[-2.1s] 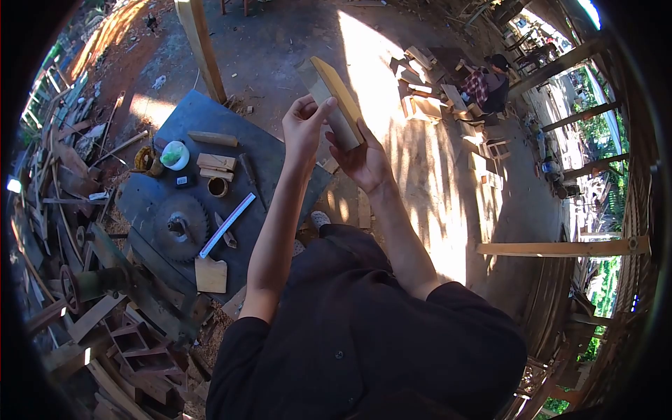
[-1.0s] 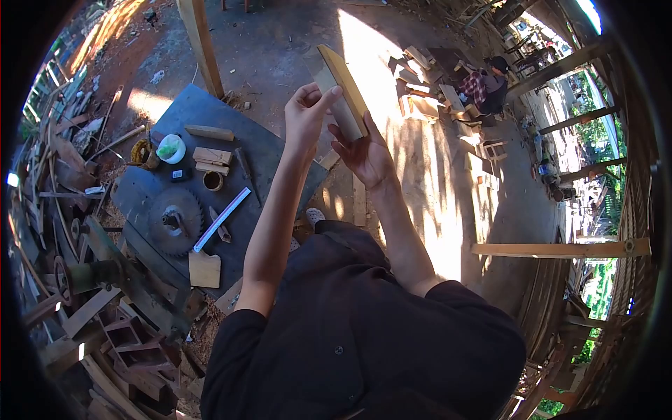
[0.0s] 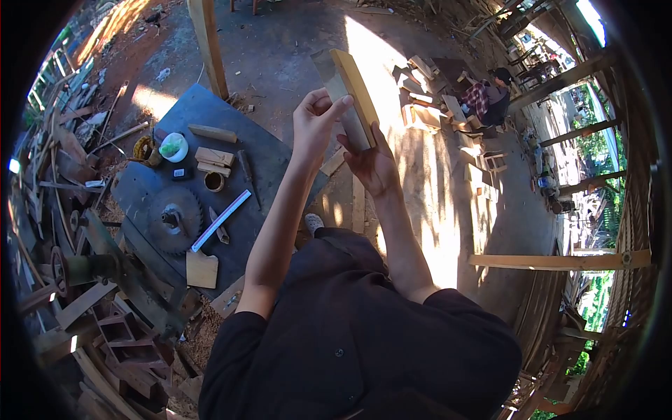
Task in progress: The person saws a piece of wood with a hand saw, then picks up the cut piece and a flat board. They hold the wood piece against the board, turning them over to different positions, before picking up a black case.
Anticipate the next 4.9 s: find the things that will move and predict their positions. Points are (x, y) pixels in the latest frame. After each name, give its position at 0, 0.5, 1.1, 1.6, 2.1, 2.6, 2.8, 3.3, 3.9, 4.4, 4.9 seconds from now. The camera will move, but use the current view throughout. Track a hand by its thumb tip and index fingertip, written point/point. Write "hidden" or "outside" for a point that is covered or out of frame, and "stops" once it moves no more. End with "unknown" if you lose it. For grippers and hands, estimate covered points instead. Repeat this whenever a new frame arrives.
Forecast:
flat yellowish wooden board: (356, 88) (358, 88) (354, 86) (357, 84) (362, 88) (371, 85) (378, 85) (377, 89) (366, 92) (369, 98) (376, 101)
narrow cut wood piece: (345, 106) (347, 107) (345, 105) (348, 103) (346, 99) (351, 98) (355, 101) (342, 100) (336, 107) (343, 111) (303, 93)
left hand: (349, 98)/(339, 91) (350, 100)/(341, 91) (347, 96)/(336, 89) (352, 95)/(340, 87) (355, 100)/(344, 90) (360, 101)/(351, 88) (365, 108)/(356, 92) (371, 113)/(333, 90) (359, 105)/(326, 95) (326, 93)/(329, 102) (280, 97)/(294, 96)
right hand: (378, 123)/(353, 117) (381, 124)/(356, 117) (378, 121)/(354, 114) (381, 120)/(356, 112) (382, 125)/(357, 117) (384, 128)/(359, 119) (386, 134)/(360, 125) (378, 146)/(362, 127) (373, 135)/(358, 126) (395, 128)/(378, 118) (396, 134)/(388, 133)

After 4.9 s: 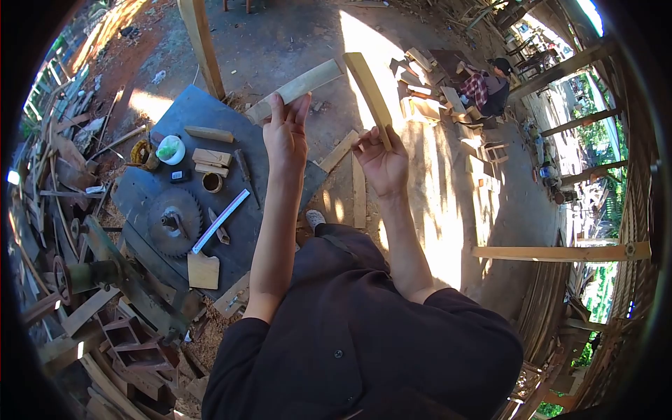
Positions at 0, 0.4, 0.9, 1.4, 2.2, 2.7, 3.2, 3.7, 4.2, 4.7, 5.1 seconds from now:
flat yellowish wooden board: (370, 94) (368, 95) (371, 93) (377, 91) (377, 96) (387, 93) (383, 95) (383, 91) (380, 91) (376, 100) (357, 142)
narrow cut wood piece: (295, 90) (296, 88) (300, 82) (305, 79) (308, 79) (308, 83) (308, 84) (304, 81) (307, 78) (311, 94) (318, 133)
left hand: (271, 96)/(286, 93) (272, 92)/(289, 90) (278, 88)/(293, 87) (281, 84)/(285, 86) (287, 83)/(285, 87) (285, 88)/(297, 86) (285, 87)/(287, 90) (283, 84)/(284, 87) (284, 82)/(285, 88) (292, 91)/(293, 93) (303, 101)/(303, 110)
right hand: (392, 128)/(383, 127) (388, 129)/(379, 128) (385, 133)/(378, 133) (388, 128)/(383, 127) (392, 130)/(389, 134) (401, 130)/(399, 138) (402, 131)/(397, 139) (402, 128)/(398, 135) (401, 128)/(396, 135) (390, 133)/(384, 140) (371, 152)/(364, 154)

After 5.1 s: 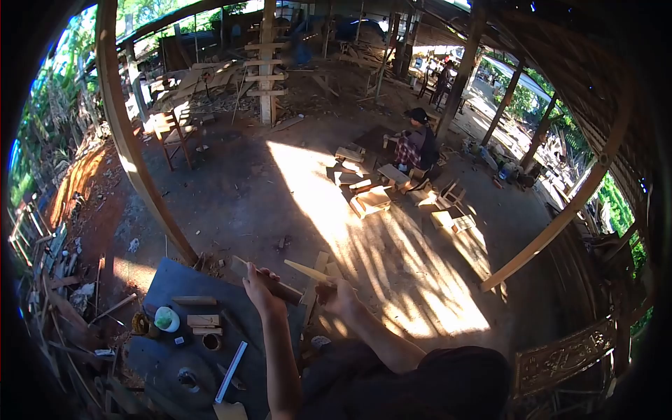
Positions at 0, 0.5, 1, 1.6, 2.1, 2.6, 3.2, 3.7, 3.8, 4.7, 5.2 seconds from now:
flat yellowish wooden board: (312, 273) (315, 272) (355, 262) (444, 256) (472, 277) (463, 268) (458, 269) (455, 270) (453, 270) (444, 262) (436, 259)
narrow cut wood piece: (273, 283) (281, 281) (330, 259) (425, 235) (462, 246) (460, 248) (459, 251) (461, 246) (462, 246) (453, 236) (446, 231)
left hand: (250, 263)/(254, 269) (260, 258)/(264, 266) (318, 233)/(318, 242) (426, 215)/(425, 222) (465, 230)/(464, 234) (463, 236)/(462, 237) (465, 243)/(463, 238) (468, 247)/(465, 236) (468, 248)/(464, 237) (457, 240)/(453, 228) (448, 239)/(442, 226)
right hand: (327, 276)/(322, 280) (331, 276)/(325, 279) (367, 269)/(361, 269) (449, 264)/(443, 261) (466, 282)/(460, 279) (456, 281)/(452, 278) (455, 281)/(449, 279) (455, 279)/(448, 278) (454, 279)/(446, 278) (446, 270)/(438, 269) (442, 268)/(435, 265)

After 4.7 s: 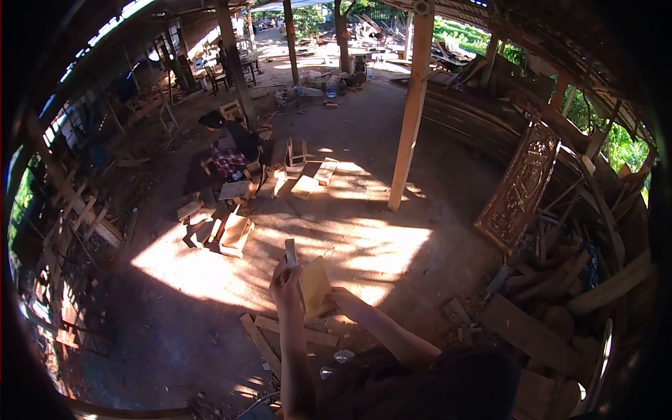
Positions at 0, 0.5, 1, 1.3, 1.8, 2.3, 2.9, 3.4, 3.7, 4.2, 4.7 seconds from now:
flat yellowish wooden board: (314, 288) (303, 294) (301, 295) (300, 296) (300, 298) (313, 295) (336, 277) (295, 284) (257, 331) (250, 372) (253, 369)
narrow cut wood piece: (293, 267) (283, 266) (282, 266) (282, 267) (286, 270) (314, 278) (345, 279) (299, 280) (259, 326) (257, 369) (258, 366)
left hand: (300, 269)/(287, 256) (292, 274)/(277, 261) (287, 272)/(276, 261) (288, 273)/(277, 263) (289, 280)/(276, 271) (316, 284)/(311, 271) (366, 284)/(360, 270) (288, 364)/(275, 367) outside outside outside
right hand: (321, 297)/(315, 296) (316, 299)/(309, 297) (315, 298)/(306, 296) (314, 301)/(305, 299) (312, 303)/(305, 300) (332, 305)/(327, 293) (372, 299)/(368, 285) (328, 286)/(325, 285) (288, 332)/(281, 328) (284, 382)/(272, 370) (286, 382)/(278, 373)

